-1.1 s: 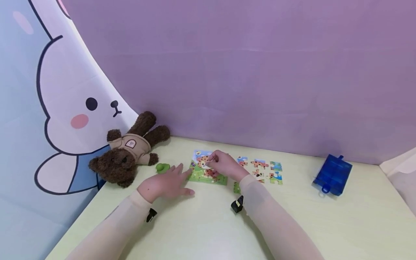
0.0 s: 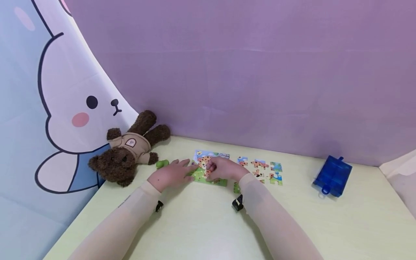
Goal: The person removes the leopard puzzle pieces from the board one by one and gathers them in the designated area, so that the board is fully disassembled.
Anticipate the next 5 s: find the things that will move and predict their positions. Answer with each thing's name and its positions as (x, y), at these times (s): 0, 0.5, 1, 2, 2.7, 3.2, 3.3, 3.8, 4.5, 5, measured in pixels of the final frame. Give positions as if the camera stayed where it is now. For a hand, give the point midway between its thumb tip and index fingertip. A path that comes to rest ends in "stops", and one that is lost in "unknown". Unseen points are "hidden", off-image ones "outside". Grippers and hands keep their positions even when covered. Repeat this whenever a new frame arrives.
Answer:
jigsaw piece with leopard body: (207, 175) (207, 173) (207, 172) (207, 171) (214, 166) (248, 166) (251, 170) (258, 191) stops
right hand: (205, 177) (205, 177) (204, 174) (205, 170) (213, 161) (242, 163) (247, 167) (255, 188) (253, 187) (255, 181)

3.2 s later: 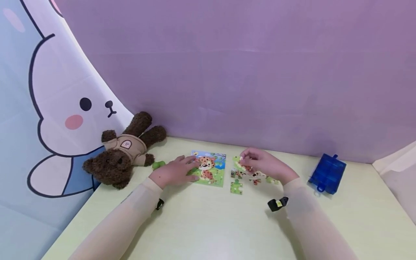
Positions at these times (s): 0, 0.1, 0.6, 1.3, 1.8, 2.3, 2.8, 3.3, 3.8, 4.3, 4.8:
jigsaw piece with leopard body: (244, 165) (248, 169) (255, 190) (256, 190) (255, 190) (255, 190) (255, 190) (255, 190) hidden hidden hidden
right hand: (238, 163) (243, 166) (251, 187) (250, 186) (251, 180) (244, 165) (229, 160) (216, 166) (211, 175) stops

